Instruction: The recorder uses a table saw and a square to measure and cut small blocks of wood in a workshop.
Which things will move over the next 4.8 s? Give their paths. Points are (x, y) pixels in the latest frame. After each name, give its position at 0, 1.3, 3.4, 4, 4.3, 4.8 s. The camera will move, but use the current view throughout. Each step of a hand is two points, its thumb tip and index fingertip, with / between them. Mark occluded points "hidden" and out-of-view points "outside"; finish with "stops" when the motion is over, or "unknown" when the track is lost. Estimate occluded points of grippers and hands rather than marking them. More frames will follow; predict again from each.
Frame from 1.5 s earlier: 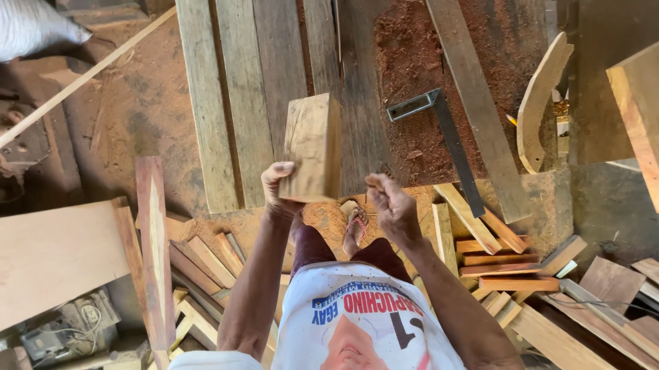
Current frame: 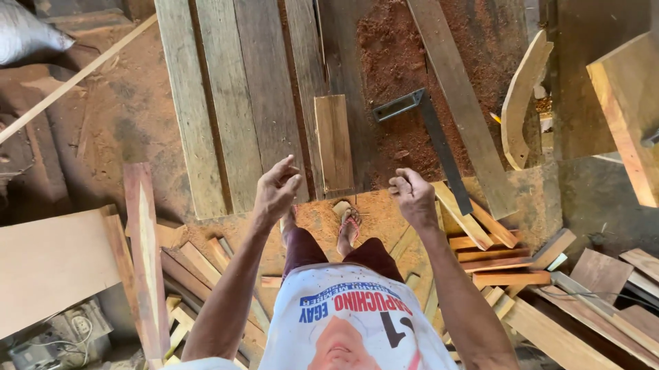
thick wooden block: (334, 144) (334, 144) (373, 174) (378, 165) (351, 164) (321, 187)
left hand: (294, 176)/(292, 161) (302, 152)/(289, 96) (310, 191)/(315, 142) (336, 148)/(368, 132) (331, 184)/(319, 162) (314, 189)/(321, 170)
right hand: (397, 178)/(395, 171) (365, 140)/(363, 128) outside/(488, 352) (338, 194)/(374, 162) (341, 206)/(363, 171) (386, 201)/(381, 195)

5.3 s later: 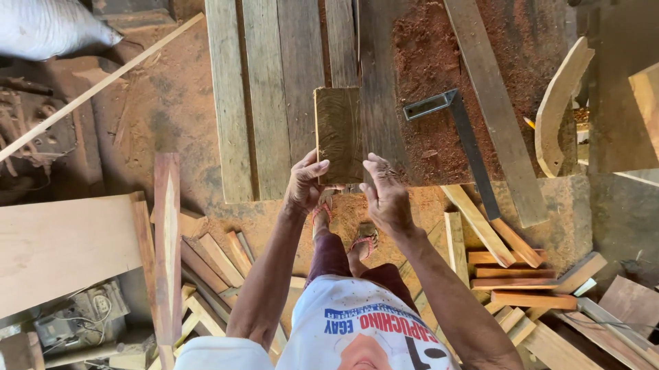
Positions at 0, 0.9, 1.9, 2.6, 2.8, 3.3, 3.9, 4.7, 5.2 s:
thick wooden block: (339, 136) (337, 141) (371, 189) (369, 191) (369, 189) (403, 175) (396, 171) (390, 148) (356, 129)
left hand: (325, 161)/(333, 143) (324, 179)/(335, 152) (358, 232)/(347, 181) (354, 232)/(345, 181) (354, 233)/(343, 182) (386, 253)/(366, 208) (394, 220)/(370, 175) (362, 195)/(362, 165) (365, 184)/(353, 147)
right hand: (364, 182)/(365, 162) (350, 191)/(346, 178) (377, 216)/(381, 183) (379, 214)/(382, 186) (377, 212)/(378, 187) (414, 186)/(380, 178) (421, 186)/(374, 177) (416, 153)/(389, 142) (368, 136)/(379, 131)

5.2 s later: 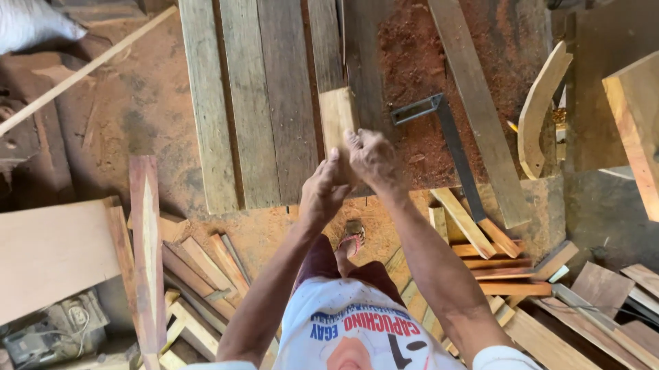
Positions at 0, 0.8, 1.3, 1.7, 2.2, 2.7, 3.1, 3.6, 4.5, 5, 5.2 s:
thick wooden block: (339, 128) (337, 92) (334, 86) (334, 87) (335, 85) (335, 83) (335, 82) stops
left hand: (351, 184)/(337, 147) (341, 140)/(325, 93) (336, 131)/(323, 87) (334, 126)/(328, 87) (340, 128)/(328, 86) (341, 129)/(329, 85) (337, 128)/(329, 85) (337, 129)/(328, 82) (329, 126)/(330, 79) (328, 119)/(326, 84) (330, 117)/(326, 92)
right hand: (352, 135)/(363, 129) (340, 138)/(359, 109) (338, 134)/(348, 109) (338, 134)/(349, 110) (340, 131)/(348, 107) (340, 130)/(350, 107) (341, 130)/(350, 105) (341, 126)/(350, 104) (341, 125)/(347, 103) (367, 250)/(371, 256) (387, 290)/(396, 298)

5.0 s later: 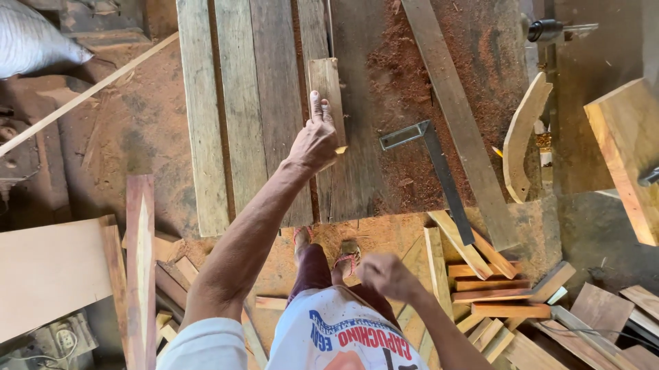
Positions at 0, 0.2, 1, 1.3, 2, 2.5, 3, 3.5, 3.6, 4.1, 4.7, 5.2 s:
thick wooden block: (327, 101) (329, 98) (330, 95) (330, 98) (330, 97) (330, 95) (329, 93) (330, 89) stops
left hand: (322, 140)/(320, 105) (324, 138)/(320, 113) (329, 135)/(323, 118) (320, 131)/(324, 95) (327, 138)/(325, 128) (326, 134)/(324, 96) (327, 134)/(323, 118) (327, 134)/(324, 114) (327, 132)/(322, 95) (326, 131)/(324, 118) (324, 129)/(327, 127) (326, 129)/(327, 126)
right hand: (362, 272)/(366, 278) (383, 311)/(392, 319) (402, 335)/(409, 340) (402, 334)/(405, 338) (407, 335)/(410, 339) stops

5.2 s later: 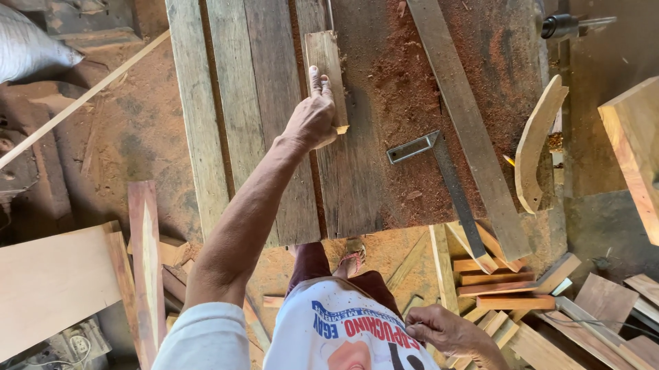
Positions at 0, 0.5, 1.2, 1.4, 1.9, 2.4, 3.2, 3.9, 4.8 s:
thick wooden block: (326, 78) (326, 77) (324, 72) (323, 69) (324, 66) (326, 63) (325, 56) (327, 55) (327, 49)
left hand: (322, 124)/(323, 121) (319, 120)/(322, 74) (316, 115)/(317, 77) (316, 111)/(317, 67) (318, 110)/(318, 64) (323, 106)/(320, 60) (318, 100)/(318, 58) (320, 99)/(322, 50) (321, 93)/(320, 46)
right hand: (407, 331)/(414, 336) (405, 329)/(408, 332) (407, 321)/(408, 327) (407, 319)/(408, 326) (404, 316)/(405, 324) (403, 313)/(405, 322) (402, 312)/(404, 322) (403, 320)/(403, 326) (396, 325)/(403, 329)

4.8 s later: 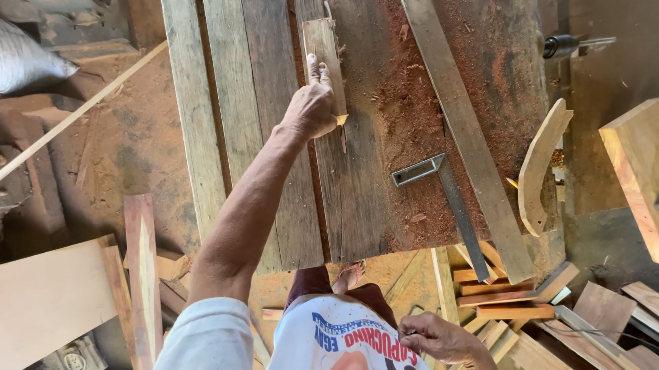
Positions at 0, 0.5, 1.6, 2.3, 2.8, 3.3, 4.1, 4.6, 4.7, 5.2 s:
thick wooden block: (324, 68) (324, 64) (333, 57) (339, 48) outside outside outside outside outside (233, 260)
thin wood slice: hidden hidden hidden hidden (381, 124) (381, 124) (572, 335) hidden hidden hidden
left hand: (319, 111)/(317, 65) (318, 102)/(320, 56) (331, 95)/(327, 53) (338, 86)/(336, 45) (325, 25)/outside (241, 24)/(244, 17) (219, 63)/(199, 46) (293, 20)/outside (287, 21)/outside (266, 288)/(236, 280)
right hand: (401, 342)/(408, 346) (401, 343)/(408, 347) (393, 344)/(403, 350) (379, 348)/(386, 354) (386, 347)/(386, 350) (381, 354)/(381, 360) (577, 314)/(566, 331) unknown

